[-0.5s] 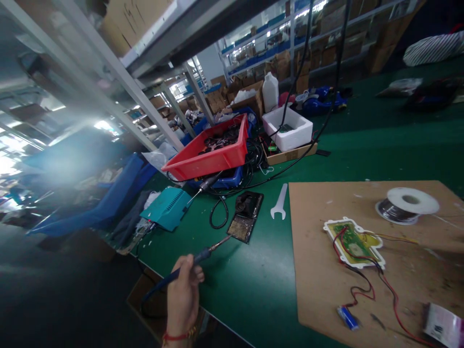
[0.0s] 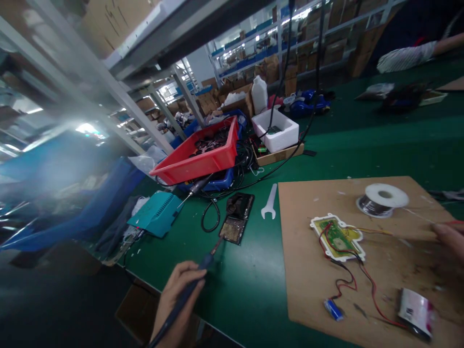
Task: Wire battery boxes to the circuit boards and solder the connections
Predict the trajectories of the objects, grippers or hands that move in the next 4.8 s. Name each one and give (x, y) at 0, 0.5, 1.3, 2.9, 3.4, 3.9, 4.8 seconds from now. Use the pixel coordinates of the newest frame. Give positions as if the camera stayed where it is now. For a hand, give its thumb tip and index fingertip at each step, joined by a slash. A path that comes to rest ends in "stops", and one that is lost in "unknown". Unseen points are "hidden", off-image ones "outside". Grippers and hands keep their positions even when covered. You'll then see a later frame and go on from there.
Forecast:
blue soldering iron: (204, 265) (284, 236) (351, 215) (356, 231) (353, 238) (358, 229) (347, 212)
strand of solder wire: hidden outside outside outside outside (463, 251) (455, 217)
left hand: (201, 282)/(202, 273) (265, 241)/(260, 232) (353, 230)/(348, 216) (366, 255)/(382, 257) (338, 246)/(336, 236) (361, 254)/(359, 238) (365, 239)/(372, 238)

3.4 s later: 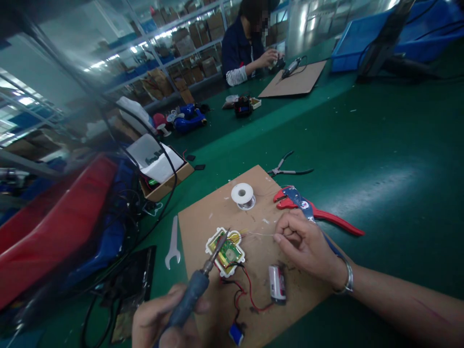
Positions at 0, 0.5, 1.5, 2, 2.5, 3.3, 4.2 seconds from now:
blue soldering iron: (197, 284) (200, 269) (213, 234) (206, 232) (207, 233) (206, 237) (208, 238)
red and blue wire stripper: (307, 210) (307, 210) (317, 224) (332, 225) (422, 245) (272, 263) (279, 253)
strand of solder wire: (268, 235) (268, 234) (262, 206) hidden hidden hidden hidden
thin yellow wire: (245, 237) (245, 237) (242, 233) (240, 235) (241, 236) (239, 244) (240, 245)
left hand: (170, 323)/(180, 296) (199, 305)/(201, 280) (230, 252)/(232, 250) (227, 252)/(225, 248) (230, 252)/(226, 248) (230, 253)/(223, 252) (230, 254)/(225, 252)
right hand: (277, 234)/(282, 241) (276, 229)/(279, 238) (328, 242)/(347, 246) (361, 242)/(358, 252) outside/(399, 275) (292, 291)/(264, 297) (285, 284)/(271, 290)

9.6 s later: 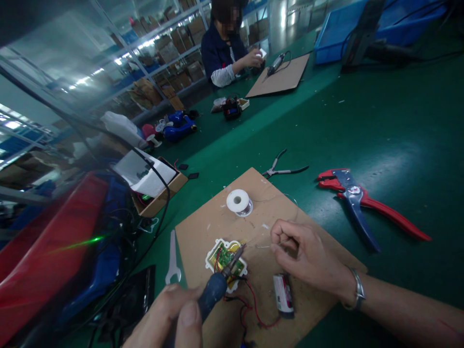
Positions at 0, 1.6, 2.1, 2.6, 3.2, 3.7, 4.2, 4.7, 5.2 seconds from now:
blue soldering iron: (215, 287) hidden hidden (217, 263) (221, 263) (221, 264) (221, 262) stops
right hand: (277, 247)/(280, 251) (276, 246)/(278, 250) (275, 243)/(278, 246) (274, 244)/(277, 247) (272, 244)/(275, 249) (272, 244)/(275, 249) (272, 241)/(277, 246) (269, 242)/(274, 247) (268, 242)/(272, 247)

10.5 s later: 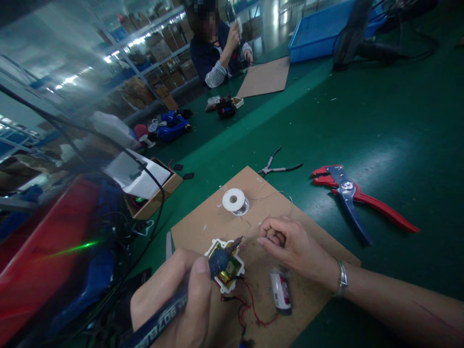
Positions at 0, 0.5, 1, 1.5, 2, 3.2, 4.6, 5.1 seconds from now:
blue soldering iron: (218, 261) (219, 261) (218, 263) (218, 263) (218, 263) (219, 262) (220, 263) (204, 261)
strand of solder wire: (253, 239) (253, 239) (252, 239) (252, 239) (251, 239) (251, 236) (256, 229) (277, 188)
left hand: (204, 260)/(205, 273) (205, 260)/(208, 272) (205, 262)/(206, 277) (203, 263)/(208, 273) (205, 262)/(205, 272) (204, 261)/(206, 274) (202, 262)/(206, 273) (177, 268)/(184, 267)
right hand: (261, 240)/(265, 243) (259, 240)/(264, 244) (259, 240)/(263, 243) (258, 241)/(262, 244) (257, 240)/(261, 243) (258, 235)/(260, 239) (264, 227)/(263, 230) (267, 228)/(264, 215)

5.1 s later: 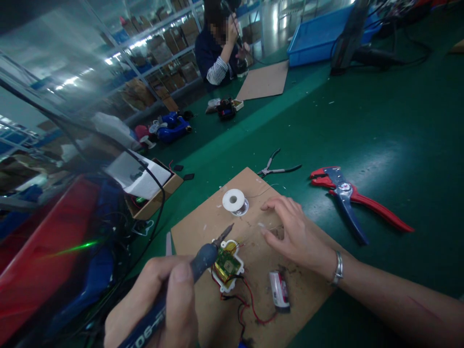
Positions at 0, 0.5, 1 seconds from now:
blue soldering iron: (205, 258) (113, 294) outside
thin yellow wire: (243, 242) (240, 252) (219, 257)
left hand: (179, 264)/(186, 265) (134, 327)/(121, 288) outside
right hand: (266, 228)/(263, 215) (250, 258)/(245, 268) (225, 252)/(218, 258)

